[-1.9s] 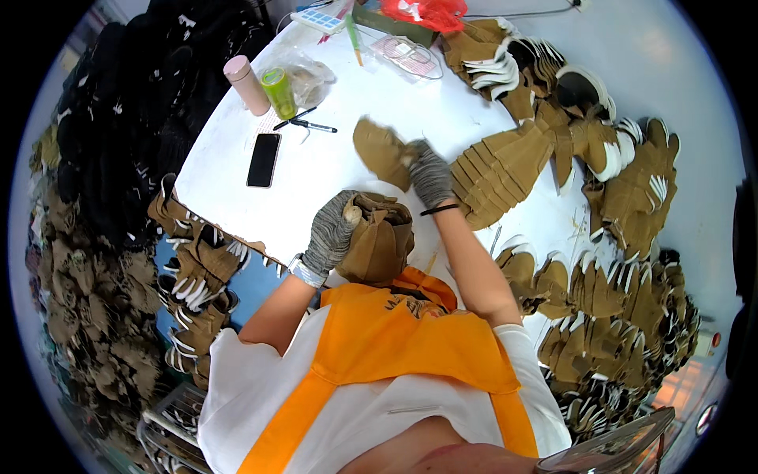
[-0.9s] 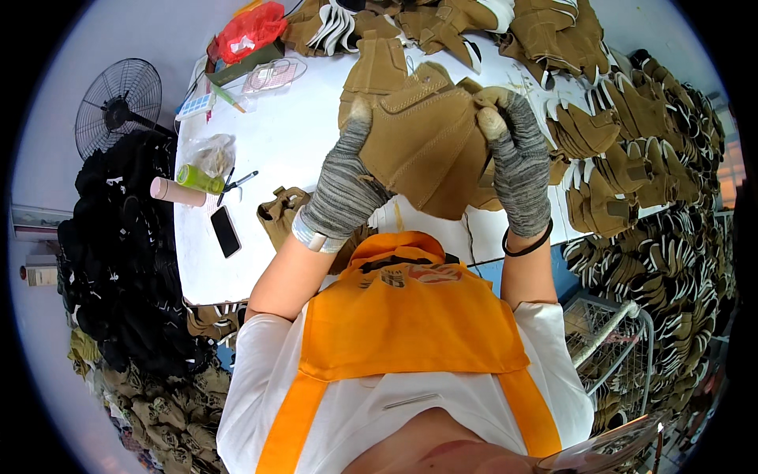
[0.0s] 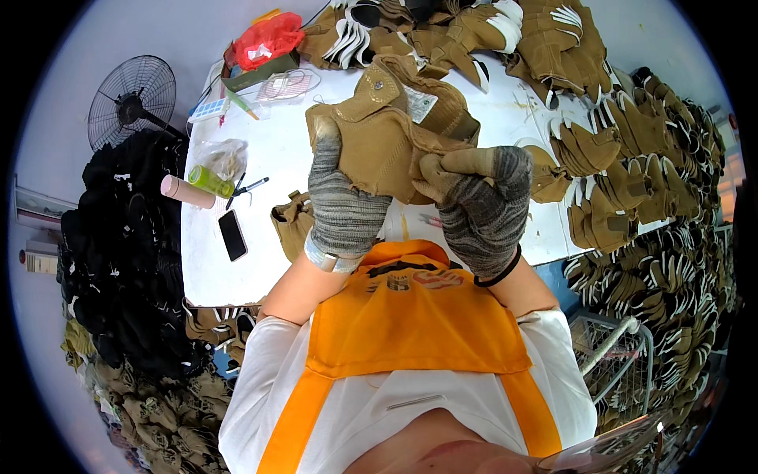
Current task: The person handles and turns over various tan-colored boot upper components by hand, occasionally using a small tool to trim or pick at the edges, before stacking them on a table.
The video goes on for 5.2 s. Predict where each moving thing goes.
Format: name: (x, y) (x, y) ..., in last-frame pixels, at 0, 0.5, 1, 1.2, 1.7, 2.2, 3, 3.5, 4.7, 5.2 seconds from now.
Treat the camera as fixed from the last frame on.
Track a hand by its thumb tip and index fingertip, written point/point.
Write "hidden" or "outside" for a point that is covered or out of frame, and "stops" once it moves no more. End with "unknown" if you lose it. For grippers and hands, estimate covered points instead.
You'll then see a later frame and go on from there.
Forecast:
tan boot upper: (388, 136) (394, 137) (394, 156) (404, 167) (432, 166) (410, 205) (433, 150) (426, 152) (413, 123) (415, 125)
left hand: (319, 124)/(367, 103) (314, 125)/(373, 103) (329, 145)/(372, 120) (347, 155)/(381, 130) (372, 183)/(400, 151) (356, 234)/(387, 166) (379, 217)/(404, 163) (406, 210)/(412, 167) (353, 135)/(375, 110) (315, 120)/(369, 100)
right hand: (430, 173)/(432, 164) (435, 157)/(453, 153) (478, 144)/(476, 106) (478, 141)/(471, 134) (550, 123)/(532, 121) (472, 138)/(433, 124) (516, 119)/(506, 104) (491, 118)/(491, 105) (465, 131)/(486, 99) (494, 130)/(483, 108)

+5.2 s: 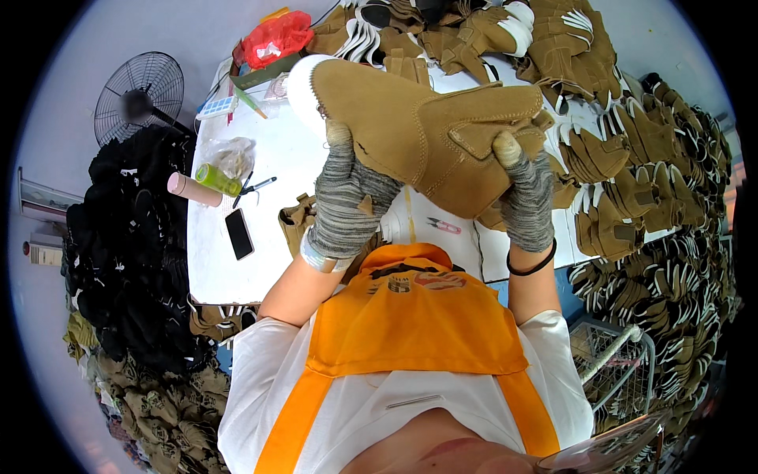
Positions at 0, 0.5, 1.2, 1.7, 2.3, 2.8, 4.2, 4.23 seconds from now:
tan boot upper: (426, 133) (434, 124) (478, 98) (461, 91) (387, 157) (357, 112) (314, 232) (314, 235)
nested stack of tan boot uppers: (298, 223) (298, 223) (298, 223) (298, 223) (298, 223) (298, 223) (299, 242) (297, 242)
left hand: (325, 126)/(380, 105) (337, 119)/(400, 107) (432, 183)/(436, 134) (386, 139)/(400, 122) (337, 128)/(392, 114) (289, 147)/(317, 129) (283, 193)/(273, 176) (292, 191)/(280, 172)
right hand: (506, 141)/(494, 116) (493, 155)/(517, 114) (464, 173)/(480, 148) (474, 159)/(519, 118) (452, 235)/(467, 130) (426, 126)/(399, 130) (304, 178)/(306, 171) (295, 179)/(299, 174)

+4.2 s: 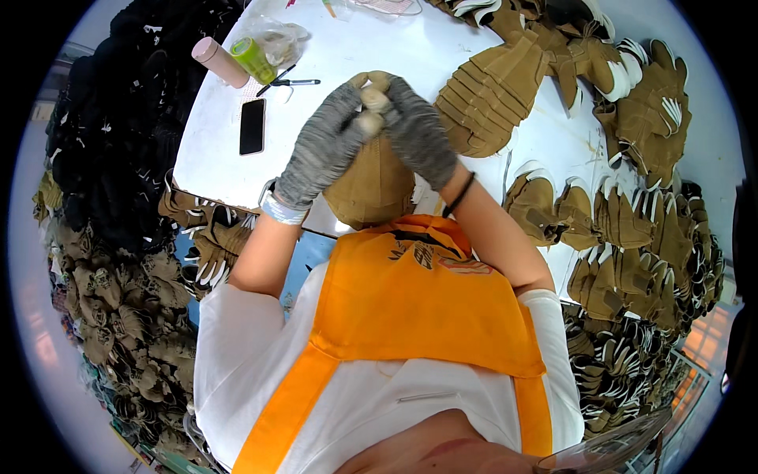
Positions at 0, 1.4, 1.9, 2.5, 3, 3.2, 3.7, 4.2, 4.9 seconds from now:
nested stack of tan boot uppers: (370, 190) (387, 156) (381, 172) (361, 167) (352, 139) (350, 135) (340, 125) (347, 146) (346, 148)
left hand: (371, 116)/(359, 84) (367, 134)/(366, 118) (363, 136)/(363, 120) (343, 131)/(328, 111) (326, 63)/(316, 56) (315, 66)/(314, 56) (322, 28)/(317, 17) (350, 74)/(338, 70) (347, 76)/(336, 72)
right hand: (380, 102)/(379, 97) (415, 365)/(405, 346) (425, 359)/(418, 339) (430, 196)/(439, 192) (386, 197)/(389, 200) (401, 170)/(405, 195) (391, 151)/(373, 159) (395, 185)/(391, 177) (373, 195)/(365, 176)

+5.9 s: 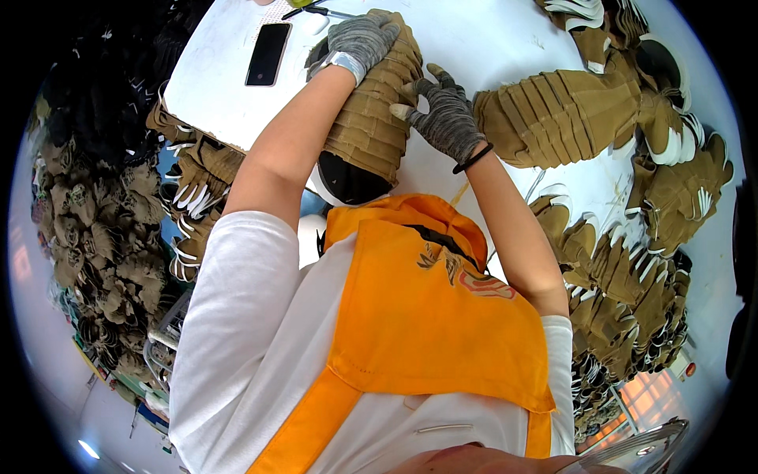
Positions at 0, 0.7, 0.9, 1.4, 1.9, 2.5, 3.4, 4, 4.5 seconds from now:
nested stack of tan boot uppers: (373, 109) (389, 101) (397, 108) (413, 135) (469, 124) (448, 185) stops
fanned stack of tan boot uppers: (554, 116) (554, 116) (554, 116) (554, 116) (554, 116) (554, 116) (512, 120) (529, 122) (525, 170)
tan boot upper: hidden hidden hidden hidden hidden hidden hidden (564, 119) (652, 244)
left hand: (396, 27)/(387, 16) (399, 29)/(387, 19) (397, 28)/(385, 20) (428, 43)/(427, 19) (437, 146)/(444, 117) (506, 127)/(519, 89) (575, 101)/(550, 49) (576, 71)/(566, 56) (637, 258)/(651, 224)
right hand: (399, 109)/(417, 85) (425, 112)/(434, 102) (475, 195)/(482, 185) (485, 205)/(488, 202) (507, 218)/(511, 218) (512, 169)/(501, 163) (525, 159)/(504, 157) (528, 156)/(588, 154) (567, 202)/(588, 177)

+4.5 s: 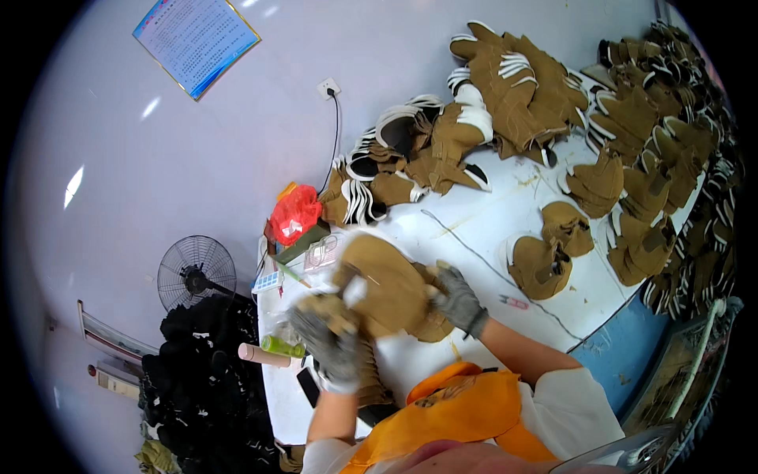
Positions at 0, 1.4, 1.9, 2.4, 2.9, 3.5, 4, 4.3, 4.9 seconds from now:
fanned stack of tan boot uppers: (424, 310) (403, 288) stops
tan boot upper: (373, 282) (460, 310) (420, 300) (465, 277) (513, 279) (504, 301) (500, 297) (488, 290) (481, 280)
left hand: (355, 308)/(337, 301) (448, 352)/(454, 319) (470, 336)/(457, 312) (487, 329)/(475, 304) (455, 293)/(476, 273) (466, 297)/(485, 284) (468, 303)/(488, 288) (462, 307)/(489, 287) (482, 318)/(494, 287)
right hand: (432, 295)/(435, 266) (538, 292)/(521, 286) (510, 299)/(525, 273) (560, 260)/(545, 264) (542, 319)/(544, 295) (525, 327)/(524, 313) (535, 355)/(542, 322) (555, 288)/(540, 275) (509, 321)/(525, 284)

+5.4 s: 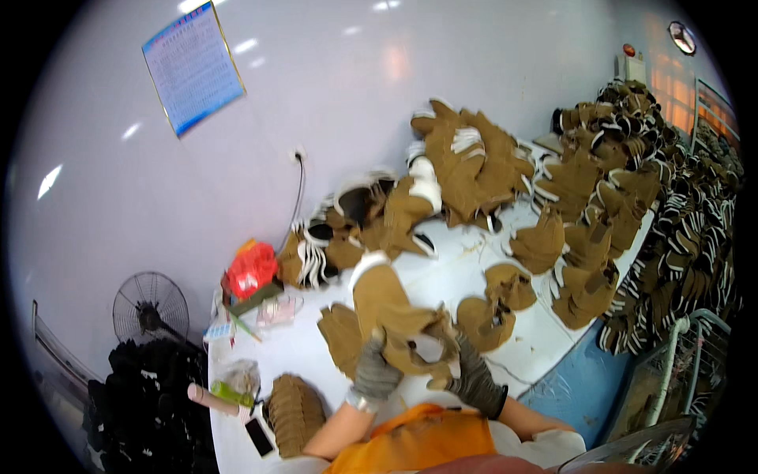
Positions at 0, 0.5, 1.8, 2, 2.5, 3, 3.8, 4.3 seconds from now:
tan boot upper: (397, 318) (413, 317) (390, 351) (397, 359) (415, 375) (418, 386) (431, 371) (456, 373)
left hand: (375, 329)/(398, 317) (366, 321)/(385, 313) (362, 361)/(393, 347) (361, 369)/(394, 354) (369, 384)/(397, 364) (373, 398)/(393, 377) (388, 380)/(419, 369) (408, 385)/(418, 381)
right hand: (428, 383)/(444, 331) (448, 350)/(457, 316) (428, 402)/(429, 361) (438, 402)/(429, 362) (446, 379)/(452, 344) (467, 347)/(460, 332) (448, 383)/(435, 376) (471, 380)/(464, 364)

